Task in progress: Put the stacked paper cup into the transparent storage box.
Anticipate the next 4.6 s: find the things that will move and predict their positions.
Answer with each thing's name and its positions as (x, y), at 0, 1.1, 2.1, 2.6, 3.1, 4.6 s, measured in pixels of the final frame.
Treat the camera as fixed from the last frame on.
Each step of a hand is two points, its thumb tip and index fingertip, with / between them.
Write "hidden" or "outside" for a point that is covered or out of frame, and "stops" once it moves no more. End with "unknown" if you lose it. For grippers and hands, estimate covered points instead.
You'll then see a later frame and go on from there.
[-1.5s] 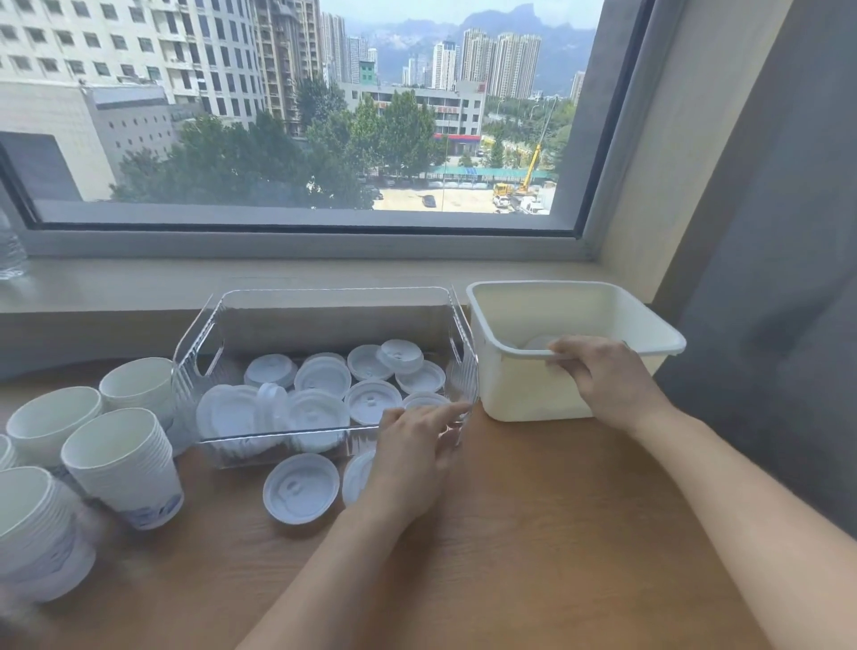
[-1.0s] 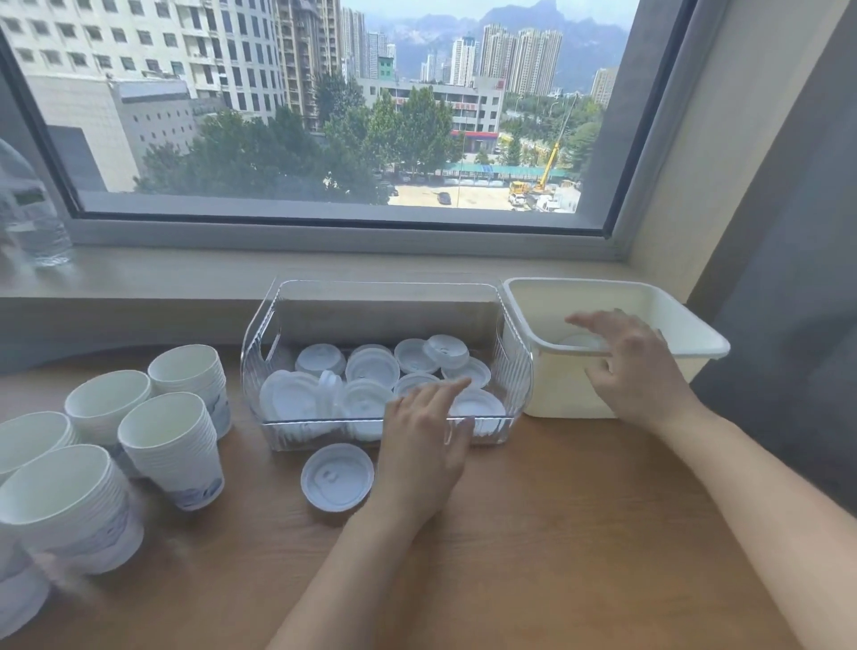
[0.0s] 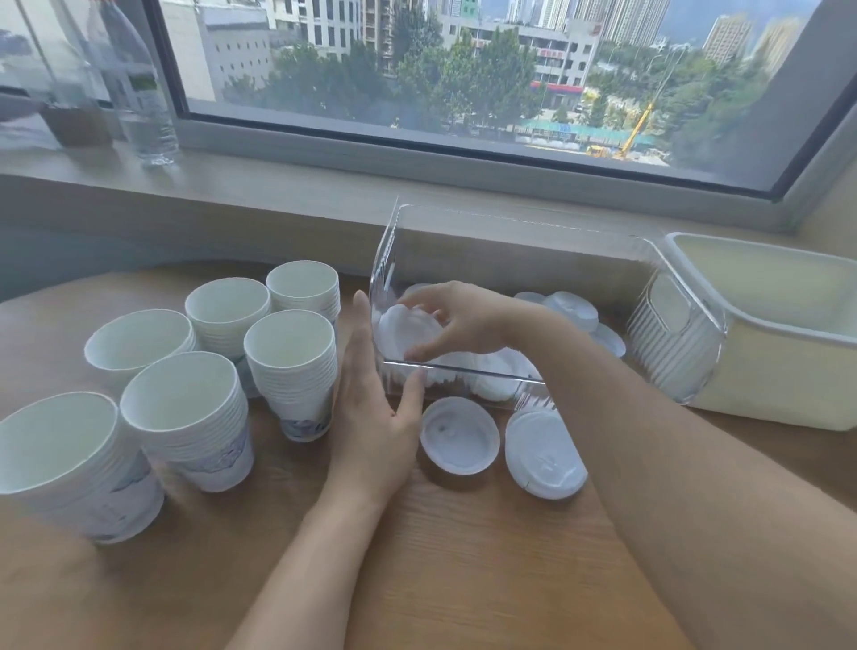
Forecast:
small white cup lid: (433, 299) (433, 299) (566, 291) (591, 304) (591, 304) hidden
right hand: (403, 355)/(395, 305) (465, 304)/(466, 258) (547, 300)/(572, 274) (449, 363)/(423, 345) (469, 348)/(459, 351) (482, 335)/(469, 313)

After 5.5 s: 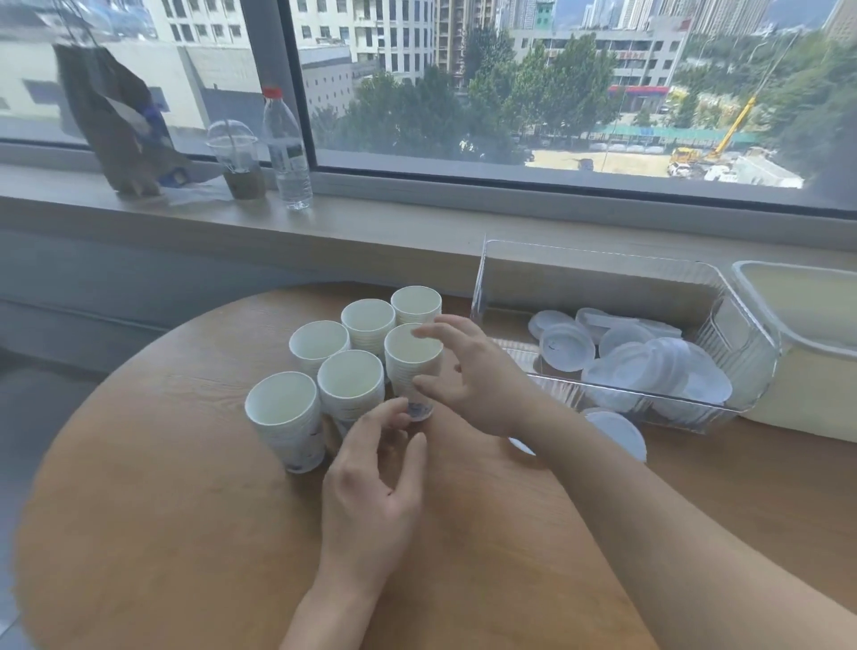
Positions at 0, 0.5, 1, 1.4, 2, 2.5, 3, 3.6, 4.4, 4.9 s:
stack of paper cups: (414, 366) (411, 369) (434, 354) (521, 316) (521, 292) (509, 289) (505, 285) (503, 269) stops
stack of paper cups: (289, 421) (287, 418) (276, 395) (436, 389) (479, 364) (481, 368) (487, 370) (504, 365) (505, 316) (500, 312)
left hand: (419, 437)/(413, 403) (312, 433)/(244, 387) (315, 421)/(232, 358) (473, 417)/(407, 346) (508, 387)/(449, 329) (510, 393)/(456, 334) (516, 393)/(462, 331) (511, 392)/(479, 342) (501, 402)/(458, 338) (501, 404)/(459, 338)
right hand: (414, 380)/(410, 333) (396, 394)/(406, 327) (416, 380)/(435, 301) (503, 337)/(543, 251) (505, 303)/(540, 251) (497, 300)/(529, 255) (492, 299)/(528, 249) (479, 380)/(506, 317) (489, 326)/(524, 281) (490, 327)/(524, 278)

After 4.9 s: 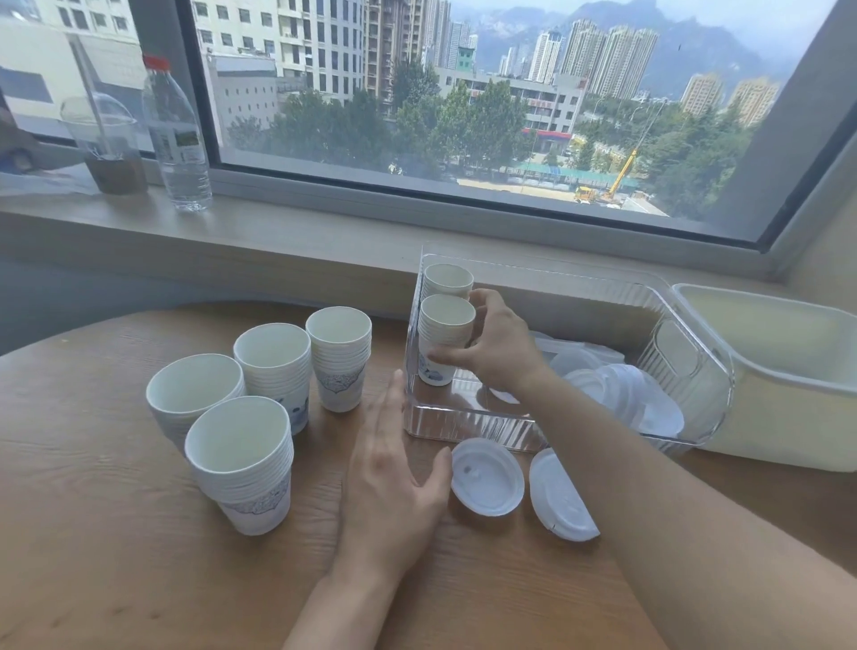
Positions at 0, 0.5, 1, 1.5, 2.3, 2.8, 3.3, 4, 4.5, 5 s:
stack of paper cups: (244, 462) (244, 462) (244, 462) (244, 462) (244, 462) (244, 462) (244, 462) (334, 457) (526, 351) (502, 310)
stack of paper cups: (191, 394) (191, 394) (191, 394) (191, 394) (191, 394) (191, 394) (191, 394) (205, 406) (362, 411) (418, 428)
small white cup lid: hidden (486, 353) (485, 375) (557, 321) hidden hidden hidden hidden hidden hidden
white cup lid: (505, 393) (505, 393) (471, 398) (454, 383) (487, 355) hidden hidden hidden hidden hidden
left hand: (448, 452)/(395, 371) (448, 450)/(395, 371) (447, 450)/(396, 371) (448, 450)/(395, 371) (448, 450)/(394, 371) (437, 452)/(400, 379) (133, 444)/(144, 348) (253, 430)/(163, 364) (405, 432)/(324, 359) (453, 453)/(387, 372)
right hand: (431, 355)/(468, 298) (468, 374)/(482, 333) (463, 390)/(473, 343) (533, 330)/(552, 296) (514, 350)/(506, 352) (527, 367)/(532, 332) (233, 491)/(284, 370) (292, 491)/(339, 368) (506, 354)/(538, 280) (482, 312)/(521, 272)

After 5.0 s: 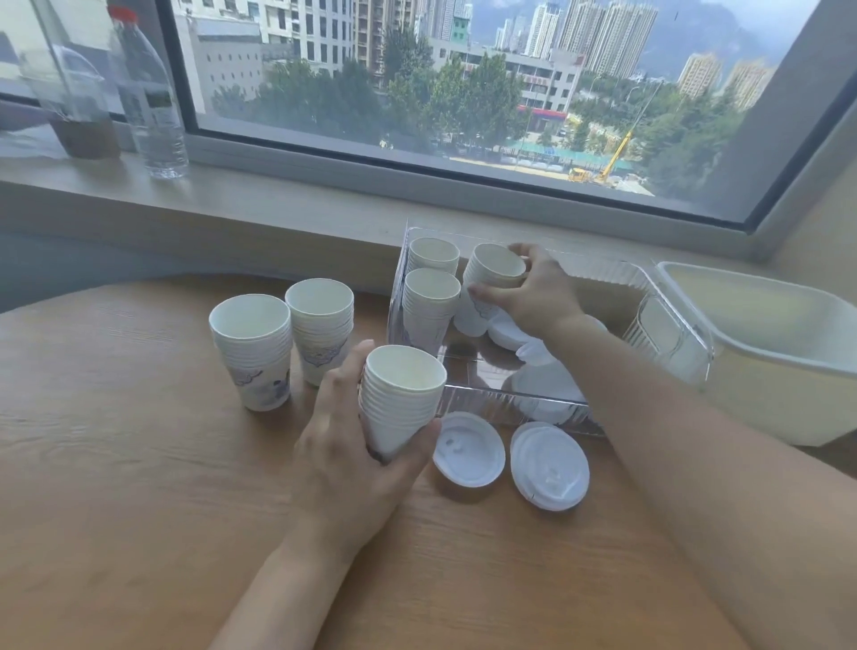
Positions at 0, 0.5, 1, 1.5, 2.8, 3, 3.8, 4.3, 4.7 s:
stack of paper cups: (487, 285) (482, 291) (478, 290) (477, 266) stops
stack of paper cups: (399, 401) (401, 399) (403, 401) (412, 391) (483, 320) (481, 318) (472, 303) stops
stack of paper cups: (321, 328) (321, 328) (321, 328) (321, 328) (321, 328) (321, 328) (321, 328) (316, 328) (306, 312)
stack of paper cups: (254, 350) (254, 350) (254, 350) (254, 350) (254, 350) (254, 350) (257, 343) (190, 343) (195, 343)
left hand: (434, 426)/(368, 344) (435, 427)/(370, 345) (438, 428)/(379, 347) (435, 420)/(385, 357) (420, 432)/(388, 357) (419, 432)/(389, 356) (292, 369)/(181, 318) (228, 365)/(122, 335) (238, 361)/(130, 334)
right hand: (467, 287)/(508, 248) (463, 289)/(503, 252) (462, 284)/(509, 251) (410, 424)/(421, 340) (464, 330)/(505, 282) (460, 329)/(501, 281) (293, 338)/(331, 252) (292, 344)/(333, 279) (277, 323)/(325, 259)

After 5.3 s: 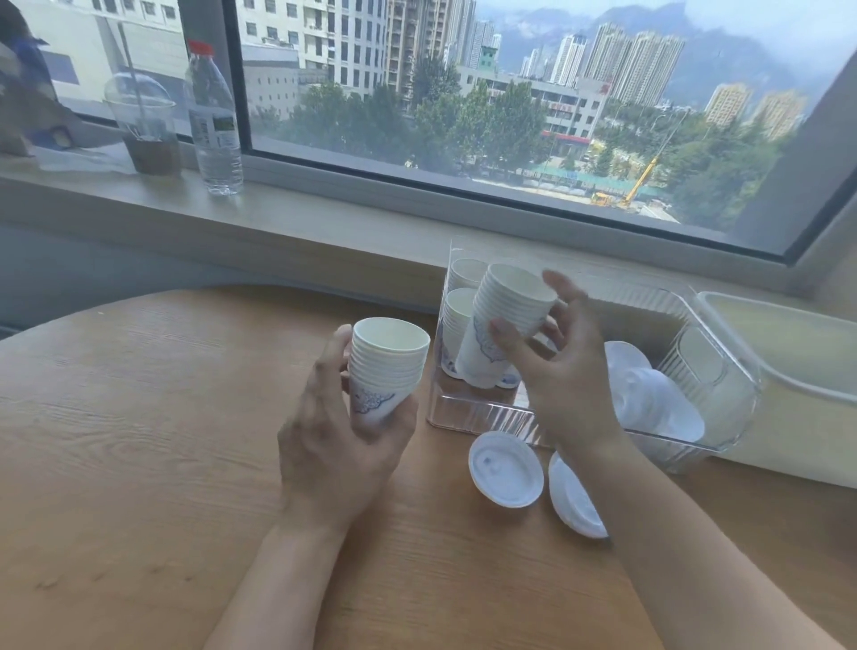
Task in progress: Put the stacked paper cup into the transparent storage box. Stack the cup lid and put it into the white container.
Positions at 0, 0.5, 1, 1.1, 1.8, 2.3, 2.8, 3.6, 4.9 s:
stack of paper cups: (502, 323) (473, 358) (468, 358) (415, 349) stops
stack of paper cups: (384, 371) (393, 376) (412, 380) (421, 381) (589, 327) (529, 373) (478, 361) stops
transparent storage box: (589, 362) (589, 362) (589, 362) (589, 362) (589, 362) (589, 362) (589, 362) (531, 350) (524, 346)
left hand: (411, 396)/(343, 328) (416, 402)/(357, 332) (432, 410)/(381, 339) (439, 411)/(389, 340) (463, 430)/(446, 377) (465, 436)/(444, 376) (445, 425)/(429, 377) (408, 414)/(387, 370) (475, 434)/(458, 410)
right hand: (492, 320)/(541, 271) (455, 369)/(497, 317) (461, 356)/(500, 315) (490, 343)/(517, 312) (565, 327)/(617, 278) (494, 384)/(542, 324) (531, 426)/(563, 373) (498, 356)/(500, 349) (539, 447)/(551, 377)

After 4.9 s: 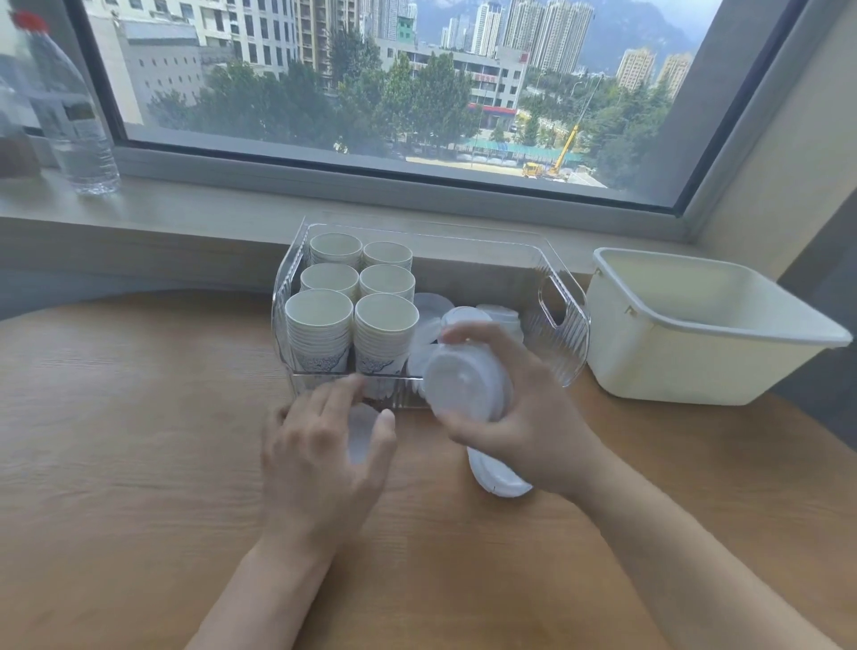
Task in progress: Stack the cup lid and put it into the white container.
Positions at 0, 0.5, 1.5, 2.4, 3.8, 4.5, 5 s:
bunch of white cup lids: (465, 383) (431, 434) (429, 405) hidden hidden hidden hidden
bunch of white cup lids: hidden (467, 329) (473, 311) (485, 441) stops
small white cup lid: hidden hidden hidden (493, 324) (471, 328) (438, 323) (449, 329)
left hand: (385, 413)/(371, 393) (433, 471)/(427, 394) (407, 427)/(406, 416) (405, 418)/(395, 400) (354, 386)/(367, 375) (360, 387)/(373, 379) (365, 387)/(376, 382)
right hand: (443, 416)/(446, 347) (453, 343)/(467, 299) (473, 333)/(481, 282) (467, 359)/(484, 313) (474, 351)/(453, 304) (418, 346)/(421, 315) (451, 340)/(430, 327)

